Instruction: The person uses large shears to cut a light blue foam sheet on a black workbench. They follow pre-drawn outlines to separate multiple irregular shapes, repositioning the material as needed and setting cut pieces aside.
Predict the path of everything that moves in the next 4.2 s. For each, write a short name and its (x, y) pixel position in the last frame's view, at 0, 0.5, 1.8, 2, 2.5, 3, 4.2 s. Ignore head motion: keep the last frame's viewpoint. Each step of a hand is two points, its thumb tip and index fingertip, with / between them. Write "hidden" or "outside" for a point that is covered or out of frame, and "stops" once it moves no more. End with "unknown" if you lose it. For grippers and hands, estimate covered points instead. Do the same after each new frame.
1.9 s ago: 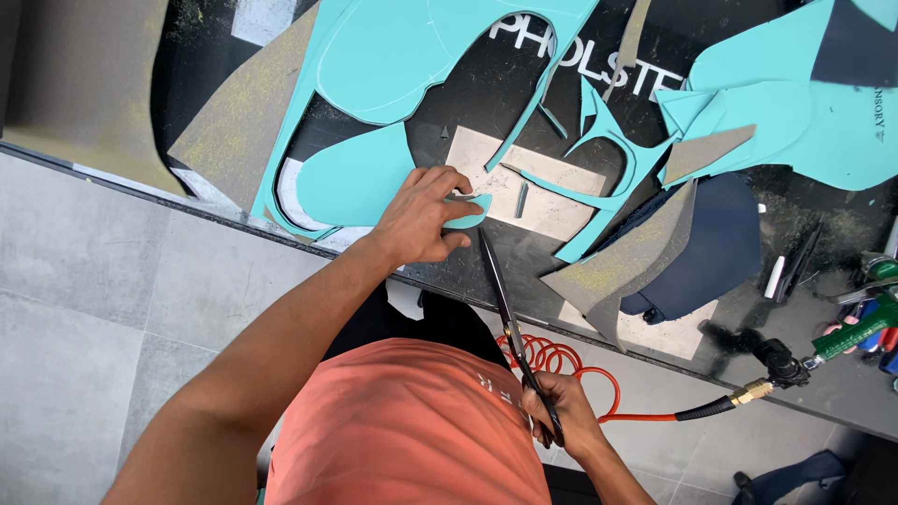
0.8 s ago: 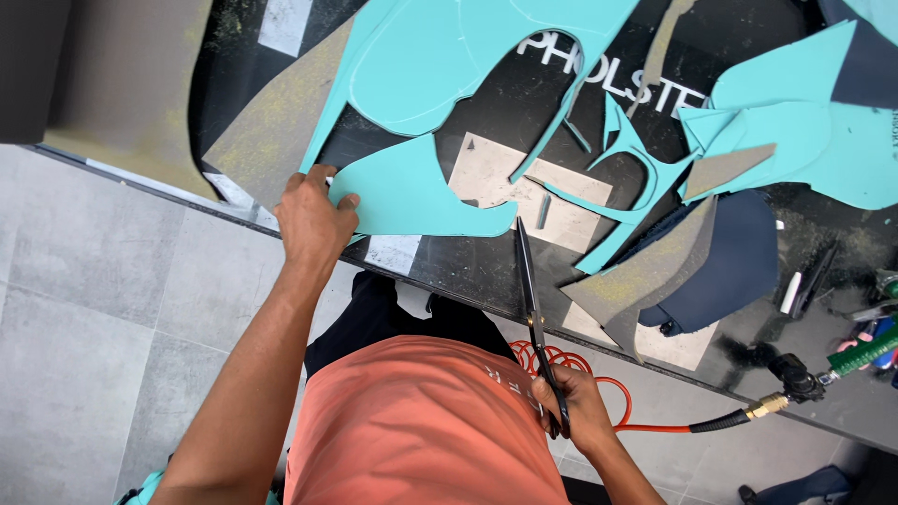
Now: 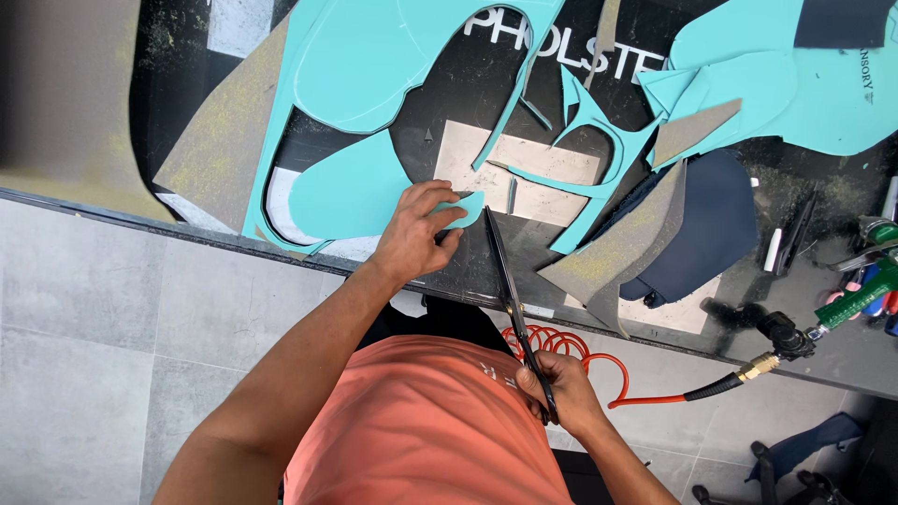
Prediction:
large black shears: (515, 311) (494, 330) (449, 335) (510, 336) (571, 272) (575, 267) (558, 356)
left hand: (460, 230)/(466, 214) (468, 228)/(465, 227) (463, 219)/(461, 220) (465, 221)/(465, 220) (468, 220)/(465, 221) (469, 219)/(464, 227) (431, 230)/(425, 222)
right hand: (518, 370)/(533, 387) (505, 395)/(509, 419) (417, 387)/(424, 411) (513, 398)/(526, 415) (614, 316)/(648, 311) (621, 313)/(651, 303) (569, 430)/(601, 443)

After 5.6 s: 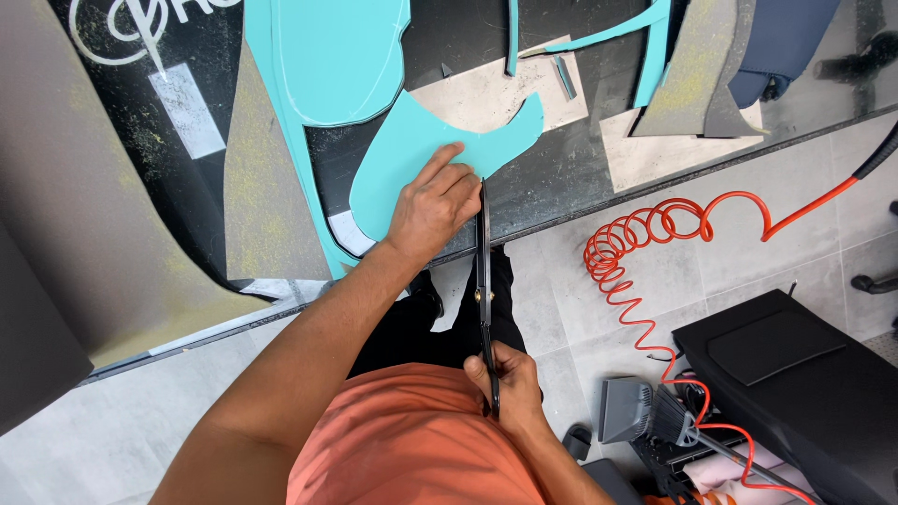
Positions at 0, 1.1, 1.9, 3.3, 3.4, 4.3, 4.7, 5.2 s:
large black shears: (484, 295) (609, 195) (636, 219) (481, 342) (471, 341) (490, 343) (583, 279) (586, 261)
light blue foam cutout with hooked tail: (411, 154) (409, 149) (409, 150) (459, 129) stops
left hand: (475, 177)/(474, 184) (480, 171)/(478, 181) (481, 167)/(481, 177) (463, 221)/(461, 218) stops
right hand: (466, 357)/(485, 378) (671, 232)/(699, 215) (704, 272)/(742, 251) (485, 409)/(490, 437) (472, 409)/(470, 438) (479, 415)/(491, 430) (631, 326)/(661, 321) (631, 305)/(667, 290)

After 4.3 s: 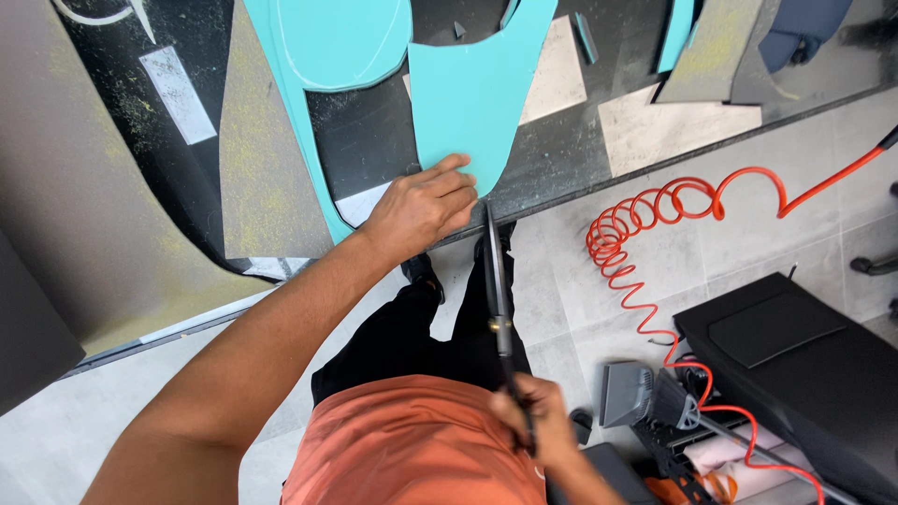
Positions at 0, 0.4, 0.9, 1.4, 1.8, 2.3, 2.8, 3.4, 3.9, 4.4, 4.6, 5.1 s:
large black shears: (501, 325) (598, 258) (600, 239) (663, 265) (661, 249) (568, 295) (512, 275) (511, 281) (641, 250) (643, 225) (650, 218) (652, 215)
light blue foam cutout with hooked tail: (469, 101) (473, 96) (473, 95) (468, 100) (498, 67) (502, 55) (503, 61) (503, 67) (508, 62) (502, 55) stops
left hand: (472, 201)/(471, 197) (474, 191)/(472, 200) (476, 198)/(471, 200) (499, 199)/(495, 200) (572, 134)/(569, 136) (511, 161)/(522, 140) (534, 141)/(520, 157) (533, 144)/(525, 159) (538, 139)/(534, 153) (539, 131)/(551, 130) (540, 132)/(523, 153) (539, 130)/(553, 128)
right hand: (491, 399)/(503, 415) (650, 305)/(679, 300) (648, 284)/(685, 268) (699, 335)/(727, 335) (675, 331)/(677, 338) (561, 372)/(569, 387) (497, 337)/(488, 367) (472, 342)/(490, 373) (677, 302)/(705, 307) (688, 280)/(720, 271) (699, 269)/(734, 258) (702, 259)/(736, 251)

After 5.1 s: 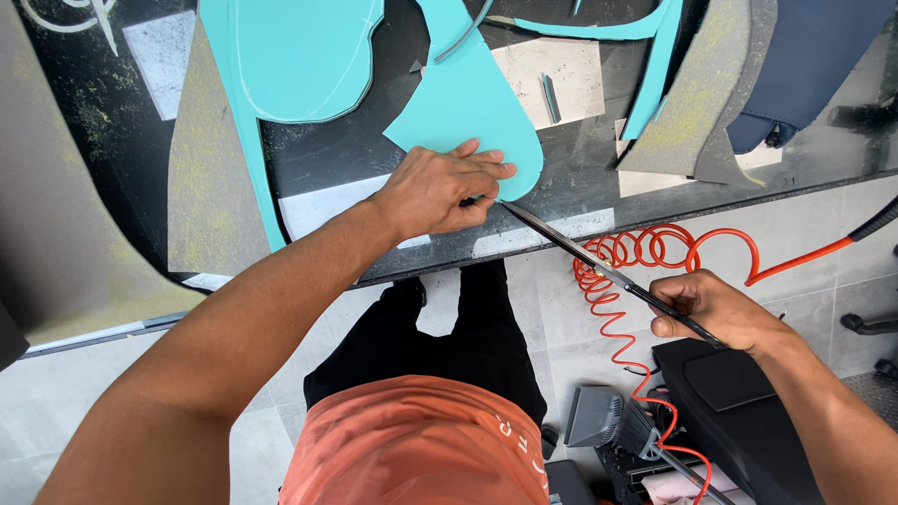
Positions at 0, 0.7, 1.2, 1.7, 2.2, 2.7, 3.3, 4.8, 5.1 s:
large black shears: (606, 271) (617, 267) (660, 302) (667, 336) (649, 280) (543, 286) (570, 298) (506, 322) (482, 321)
light blue foam cutout with hooked tail: (459, 102) (459, 104) (464, 101) (472, 138) (408, 120) (398, 115) (463, 128) (457, 115) (454, 112)
left hand: (490, 181)/(506, 180) (487, 182)/(488, 194) (483, 196)/(502, 187) (489, 95)/(500, 106) (392, 115)/(370, 115) (385, 128)/(331, 104) (468, 144)/(463, 83) (490, 181)/(478, 177) (481, 186)/(477, 176)
right hand: (646, 325)/(681, 321) (652, 323)/(694, 310) (686, 380)/(731, 383) (650, 412)/(674, 434) (630, 363)/(649, 376) (551, 358)/(590, 375) (565, 370)/(604, 393) (496, 383)/(508, 418) (476, 387)/(480, 414)

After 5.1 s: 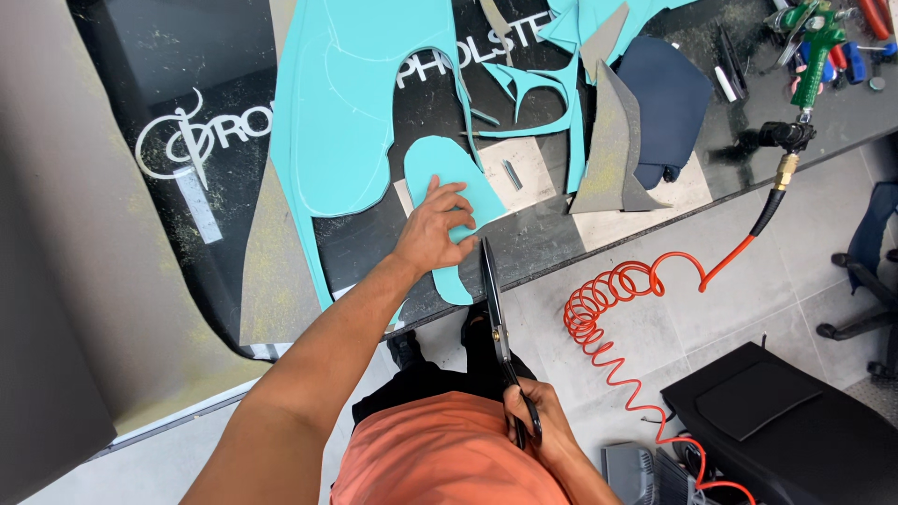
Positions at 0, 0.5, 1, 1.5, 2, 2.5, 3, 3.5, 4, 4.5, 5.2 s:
large black shears: (500, 337) (489, 329) (488, 325) (492, 325) (552, 315) (568, 249) (568, 244) (593, 294) (536, 323) (510, 333) (509, 329)
left hand: (477, 237)/(473, 231) (471, 234)/(461, 238) (472, 235)/(462, 236) (470, 236)/(461, 237) (471, 228)/(466, 236) (473, 230)/(473, 231) (475, 232)/(470, 232) (458, 242)/(446, 235) (462, 258)/(453, 250) (455, 255)/(455, 254) (453, 256)/(455, 256)
right hand: (507, 387)/(515, 421) (498, 380)/(501, 409) (488, 380)/(497, 400) (491, 380)/(506, 397) (584, 363)/(599, 374) (617, 285)/(638, 277) (620, 278)/(638, 263) (637, 346)/(670, 333) (576, 366)/(592, 384) (529, 382)/(551, 404) (522, 391)/(551, 403)

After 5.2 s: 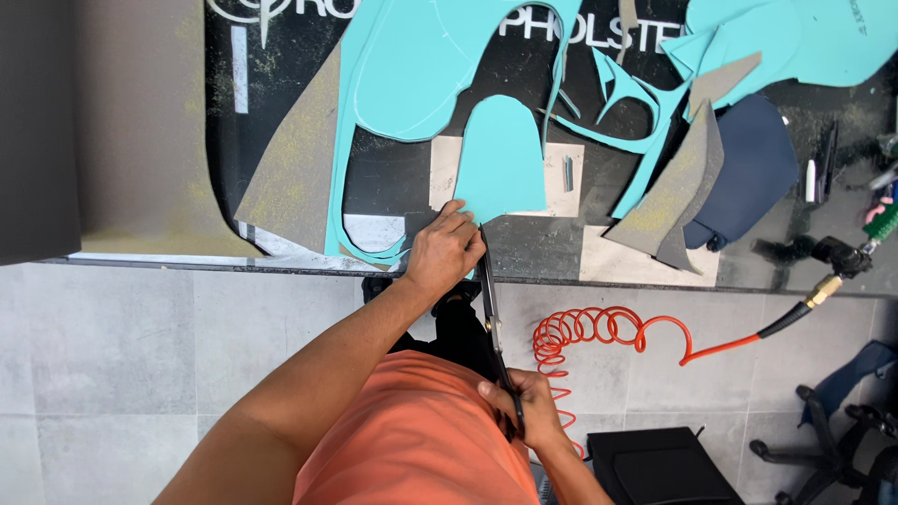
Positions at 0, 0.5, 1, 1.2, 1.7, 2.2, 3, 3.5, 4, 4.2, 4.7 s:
large black shears: (492, 323) (585, 265) (588, 235) (588, 232) (610, 251) (556, 312) (529, 308) (575, 266) (559, 218) (558, 217) (586, 225)
light blue foam cutout with hooked tail: (500, 170) (504, 172) (507, 168) (507, 168) (514, 164) (511, 163) (508, 166) (520, 187) stops
left hand: (472, 231)/(473, 231) (479, 226)/(483, 225) (479, 223)/(483, 226) (478, 223)/(482, 227) (478, 217)/(478, 222) (477, 251)/(462, 250) (460, 244)/(458, 245) (448, 240)/(447, 238) (446, 237)/(444, 242) (446, 237)/(442, 243) (447, 237)/(445, 234)
right hand: (479, 384)/(500, 407) (628, 303)/(647, 304) (638, 270)/(654, 259) (636, 266)/(653, 253) (661, 299)/(687, 291) (599, 361)/(618, 364) (560, 360)/(586, 362) (628, 301)/(644, 303) (616, 233)/(640, 223) (614, 233)/(635, 219) (655, 250)/(685, 228)

